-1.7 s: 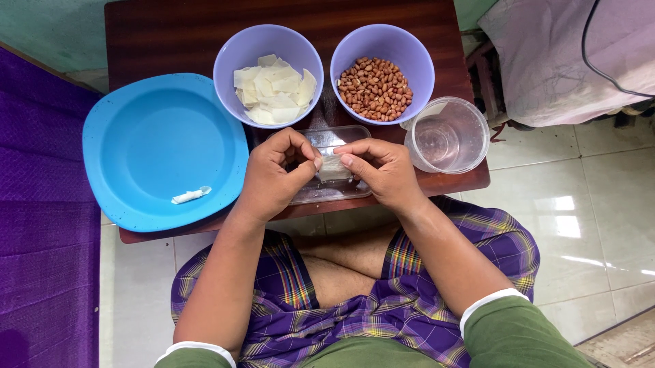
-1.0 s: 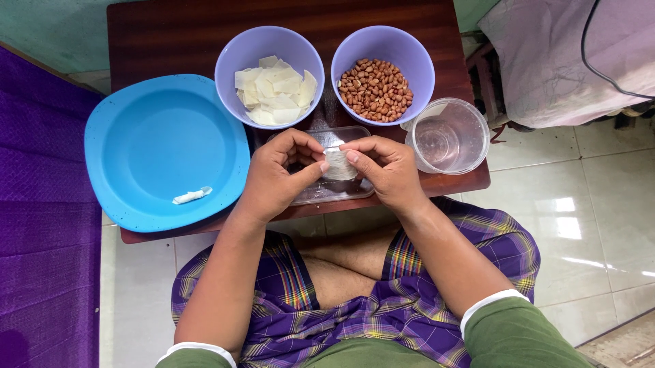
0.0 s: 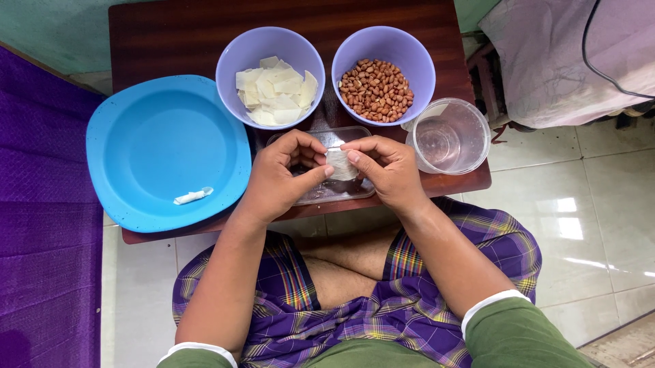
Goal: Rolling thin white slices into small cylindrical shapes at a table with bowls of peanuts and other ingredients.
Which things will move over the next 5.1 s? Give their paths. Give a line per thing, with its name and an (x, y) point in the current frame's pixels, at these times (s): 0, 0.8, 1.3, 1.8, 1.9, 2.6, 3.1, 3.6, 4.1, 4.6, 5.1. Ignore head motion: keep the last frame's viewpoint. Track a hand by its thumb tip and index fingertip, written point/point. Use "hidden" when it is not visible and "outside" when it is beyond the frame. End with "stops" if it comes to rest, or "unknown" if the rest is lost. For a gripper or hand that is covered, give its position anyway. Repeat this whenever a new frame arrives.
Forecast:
thin white square slice: (341, 166) (340, 164) (341, 163) (342, 162) (342, 162) (341, 162) (341, 161) (338, 161) (335, 150) (341, 147) (338, 138)
left hand: (330, 171)/(325, 153) (326, 170)/(324, 150) (329, 173)/(326, 148) (329, 174)/(326, 149) (329, 173)/(325, 149) (330, 176)/(326, 148) (327, 174)/(326, 146) (327, 172)/(327, 145) (320, 161)/(329, 145) (333, 163)/(345, 144) (338, 169)/(341, 143)
right hand: (347, 154)/(345, 146) (349, 153)/(346, 145) (351, 151)/(349, 144) (353, 150)/(350, 142) (353, 150)/(349, 142) (353, 150)/(350, 142) (351, 150)/(349, 143) (350, 151)/(347, 142) (337, 159)/(345, 133) (317, 210)/(311, 189) (317, 211)/(308, 192)

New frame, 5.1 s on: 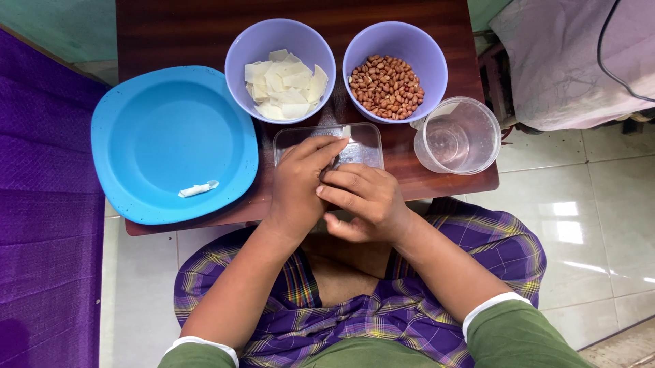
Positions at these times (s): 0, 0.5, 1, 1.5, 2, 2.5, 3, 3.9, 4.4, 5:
thin white square slice: (346, 135) (349, 137) (345, 135) (342, 133) (335, 151) (333, 159) (333, 161) (338, 153) (335, 153) (332, 175)
left hand: (345, 167)/(349, 140) (337, 177)/(348, 141) (346, 171)/(350, 140) (335, 161)/(346, 141) (327, 161)/(330, 147) (333, 169)/(333, 145) (337, 168)/(336, 140) (330, 162)/(334, 140) (314, 161)/(330, 150) (319, 174)/(321, 165)
right hand: (323, 208)/(315, 189) (319, 211)/(314, 188) (324, 207)/(314, 188) (332, 190)/(315, 181) (340, 165)/(350, 135) (344, 160)/(356, 121) (344, 160)/(356, 118) (343, 162)/(345, 141) (346, 158)/(340, 157) (341, 168)/(335, 164)

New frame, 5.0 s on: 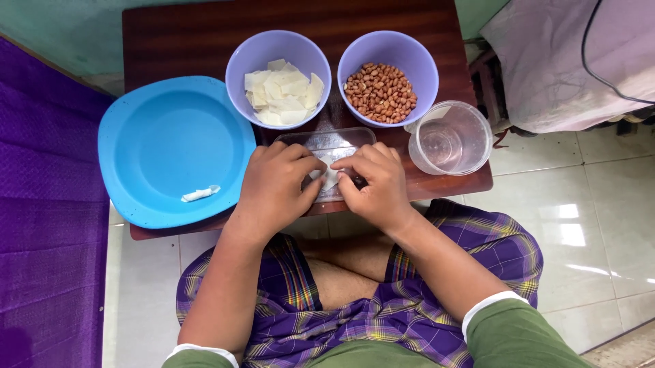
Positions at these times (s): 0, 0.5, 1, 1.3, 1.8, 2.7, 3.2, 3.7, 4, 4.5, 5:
thin white square slice: (330, 180) (342, 195) (342, 195) (342, 195) (342, 195) (342, 195) (328, 188) (325, 182) (327, 185) (326, 189) (324, 192)
left hand: (317, 179)/(319, 171) (368, 151)/(380, 136) (372, 110)/(376, 110) (366, 100)/(369, 103) (367, 98)/(371, 94) (346, 167)/(354, 154) (319, 180)/(319, 174) (326, 183)/(320, 173) (330, 184)/(322, 171) stops
right hand: (339, 173)/(332, 169) (418, 131)/(413, 120) (406, 109)/(407, 111) (401, 100)/(400, 100) (398, 102)/(398, 100) (371, 161)/(368, 156) (333, 175)/(332, 172) (334, 176)/(334, 171) (334, 178)/(335, 174) stops

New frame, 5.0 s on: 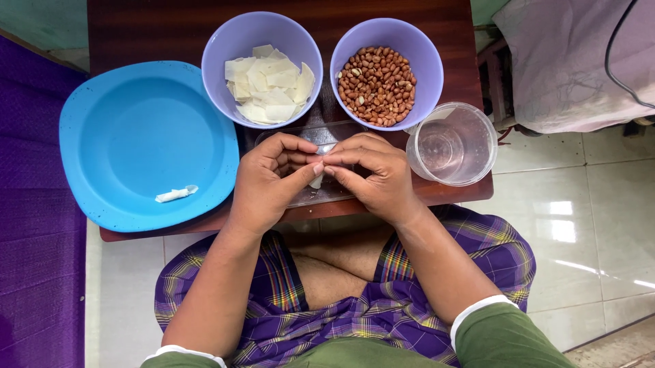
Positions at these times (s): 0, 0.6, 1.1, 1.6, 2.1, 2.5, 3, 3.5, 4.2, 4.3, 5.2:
left hand: (321, 169)/(315, 149) (317, 170)/(320, 157) (310, 165)/(315, 155) (312, 170)/(316, 157) (292, 169)/(315, 155) (286, 177)/(318, 158) (288, 187)/(322, 133) (324, 173)/(331, 163) (322, 170)/(327, 169) stops

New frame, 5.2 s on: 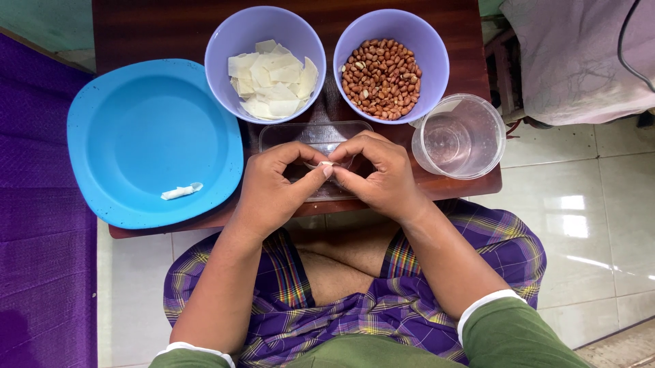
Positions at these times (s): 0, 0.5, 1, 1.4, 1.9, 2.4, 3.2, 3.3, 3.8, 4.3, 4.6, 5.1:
thin white square slice: (324, 166) (325, 164) (327, 161) (327, 164) (330, 178) (343, 217) (340, 237) (331, 207) (325, 143) (321, 161) (323, 164) (324, 167)
left hand: (325, 170)/(326, 167) (327, 170)/(329, 162) (329, 167)/(331, 159) (330, 171)/(329, 164) (334, 186)/(331, 178) (346, 231)/(346, 217) (343, 251)/(344, 234) (335, 219)/(335, 204) (320, 158)/(320, 144) (324, 168)/(322, 157) (326, 171)/(325, 162) (328, 174)/(327, 164)
right hand: (328, 167)/(332, 160) (329, 166)/(332, 155) (334, 166)/(334, 152) (337, 170)/(335, 157) (337, 185)/(335, 173) (347, 222)/(349, 204) (342, 267)/(349, 225) (339, 228)/(343, 189) (334, 163)/(338, 130) (325, 168)/(328, 139) (328, 170)/(331, 144) (329, 176)/(331, 144)

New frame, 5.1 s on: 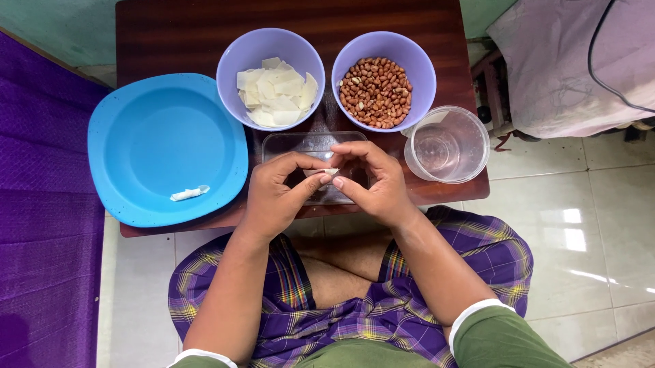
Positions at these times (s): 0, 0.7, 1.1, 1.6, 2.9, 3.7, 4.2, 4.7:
left hand: (330, 177)/(329, 169) (332, 179)/(333, 171) (332, 179)/(333, 171) (335, 182)/(333, 163) (337, 187)/(328, 154) (337, 187)/(327, 156) stops
right hand: (331, 181)/(333, 152) (327, 180)/(330, 150) (329, 178)/(332, 151) (334, 171)/(338, 148) (340, 168)/(362, 138) (335, 173)/(355, 141) (334, 173)/(354, 142) (330, 178)/(348, 149)

